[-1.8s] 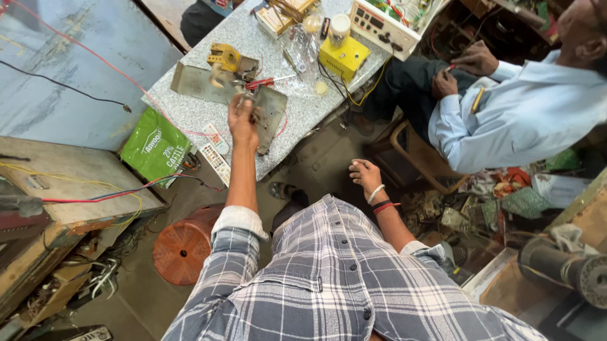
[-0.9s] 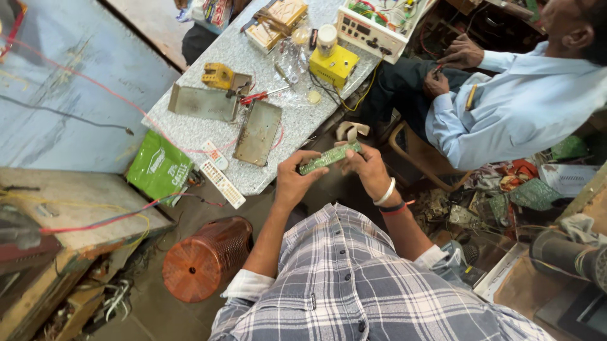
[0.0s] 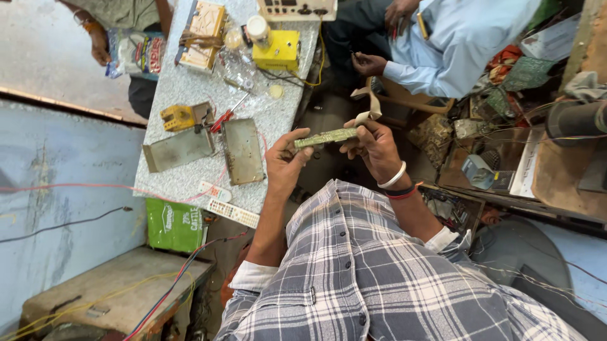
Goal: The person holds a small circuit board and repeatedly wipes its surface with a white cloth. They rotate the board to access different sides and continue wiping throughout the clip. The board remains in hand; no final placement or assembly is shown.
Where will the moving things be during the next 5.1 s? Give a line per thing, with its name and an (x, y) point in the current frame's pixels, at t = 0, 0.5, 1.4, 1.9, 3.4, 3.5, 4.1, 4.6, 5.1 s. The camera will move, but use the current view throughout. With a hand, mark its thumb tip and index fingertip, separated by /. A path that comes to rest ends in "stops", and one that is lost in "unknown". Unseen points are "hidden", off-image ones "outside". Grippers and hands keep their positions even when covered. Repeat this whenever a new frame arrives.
small green circuit board with ribbon cable: (326, 138) (290, 152) (289, 151) (281, 153) (269, 165) (269, 165) (268, 162) (268, 157) (271, 149)
left hand: (311, 150)/(307, 132) (268, 149)/(282, 147) (272, 154)/(276, 144) (262, 153)/(267, 147) (253, 163)/(257, 159) (252, 163)/(257, 158) (252, 161)/(258, 156) (253, 156)/(257, 150) (266, 155)/(245, 141)
right hand: (360, 127)/(347, 126) (322, 143)/(310, 145) (318, 145)/(308, 144) (313, 144)/(299, 154) (295, 157)/(286, 156) (295, 156)/(287, 155) (294, 153)/(285, 153) (294, 148)/(286, 147) (297, 144)/(288, 141)

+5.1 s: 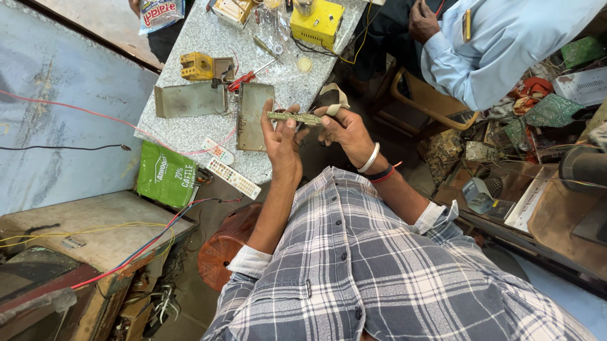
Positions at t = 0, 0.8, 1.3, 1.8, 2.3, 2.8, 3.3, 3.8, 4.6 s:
left hand: (290, 121)/(271, 102) (292, 118)/(272, 97) (295, 119)/(282, 99) (297, 121)/(287, 103) (296, 121)/(287, 104) (299, 119)/(289, 102) (297, 118)/(288, 102) (295, 121)/(285, 104) (301, 127)/(288, 107)

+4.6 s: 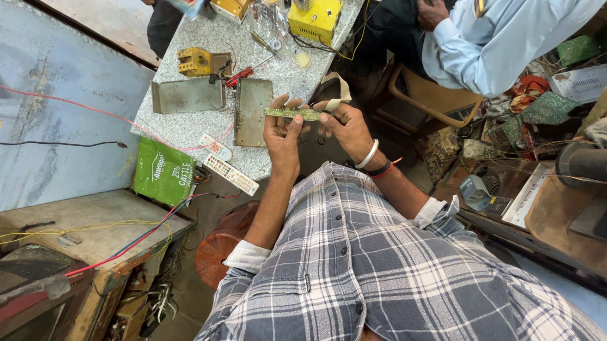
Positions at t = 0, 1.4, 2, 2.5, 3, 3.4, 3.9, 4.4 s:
small green circuit board with ribbon cable: (294, 114) (289, 116) (292, 115) (299, 115) (303, 113) (307, 107) (318, 114) (331, 129)
left hand: (300, 117)/(286, 98) (294, 117)/(280, 97) (297, 117)/(284, 97) (300, 116)/(287, 97) (303, 113)/(292, 94) (308, 108)/(297, 90) (318, 114)/(308, 93) (329, 128)/(320, 110)
right hand: (321, 115)/(314, 108) (315, 117)/(310, 109) (317, 117)/(311, 107) (316, 123)/(314, 109) (320, 121)/(318, 107) (324, 117)/(322, 103) (336, 124)/(331, 110) (360, 115)/(354, 101)

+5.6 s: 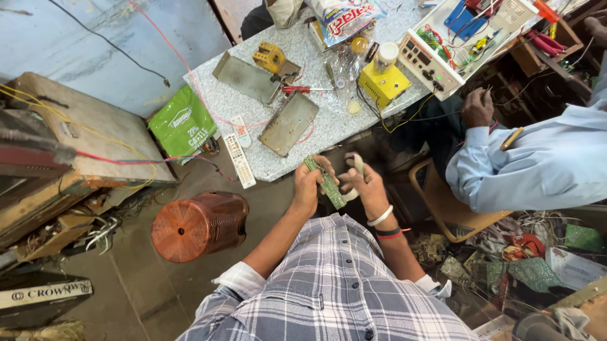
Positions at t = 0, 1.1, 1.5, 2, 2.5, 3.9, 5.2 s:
small green circuit board with ribbon cable: (325, 182) (319, 83) (324, 75) (325, 87) (338, 80) (341, 91) (370, 139)
left hand: (321, 176)/(329, 161) (315, 78)/(310, 63) (321, 73)/(311, 60) (321, 89)/(308, 83) (340, 82)/(330, 71) (348, 85)/(338, 72) (362, 130)/(355, 147)
right hand: (349, 167)/(345, 157) (334, 96)/(334, 78) (341, 80)/(334, 86) (343, 83)/(334, 73) (357, 71)/(353, 92) (346, 98)/(337, 91) (364, 145)/(357, 137)

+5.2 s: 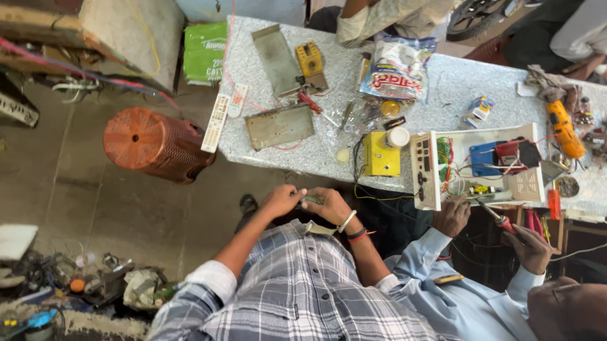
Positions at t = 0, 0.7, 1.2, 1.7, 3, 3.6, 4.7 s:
small green circuit board with ribbon cable: (311, 199) (164, 185) (105, 161) (149, 164) (269, 186) hidden (294, 149)
orange plastic stool: (152, 143) (152, 143) (143, 142) (173, 163) (264, 218) hidden (273, 193)
left hand: (312, 186)/(299, 194) (124, 183)/(122, 190) (72, 116)/(34, 97) (104, 156)/(100, 154) (236, 211)/(235, 203) (273, 197)/(264, 186) (278, 168)/(278, 155)
right hand: (297, 202)/(301, 189) (153, 187)/(168, 179) (95, 163)/(110, 153) (136, 155)/(151, 161) (255, 193)/(268, 187) (267, 150)/(280, 142) (294, 150)/(286, 144)

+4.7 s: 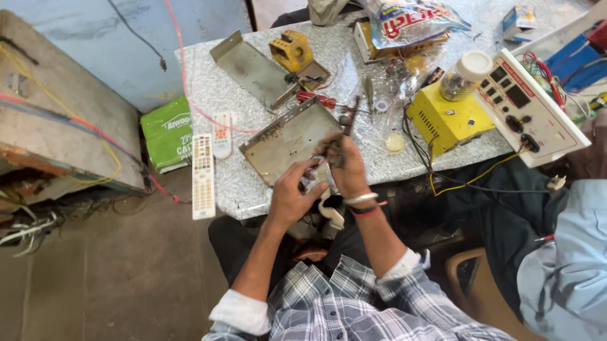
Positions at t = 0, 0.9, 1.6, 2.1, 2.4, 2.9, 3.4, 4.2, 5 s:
small green circuit board with ribbon cable: (341, 137) (331, 137) (327, 144) (330, 148) (330, 144) (323, 142) (321, 147) (312, 140) (317, 138)
left hand: (325, 184)/(316, 165) (317, 165)/(313, 151) (323, 163)/(316, 161) (321, 164)/(316, 166) (319, 159)/(313, 160) (310, 157)/(307, 157) (313, 163)/(307, 154) (300, 158)/(295, 149) (297, 147)/(290, 135)
right hand: (347, 131)/(326, 133) (326, 133)/(316, 141) (320, 147)/(316, 153) (322, 150)/(315, 156) (318, 146)/(312, 149) (315, 147)/(316, 142) (314, 154)/(316, 147) (311, 152)/(309, 141) (310, 147)/(312, 136)

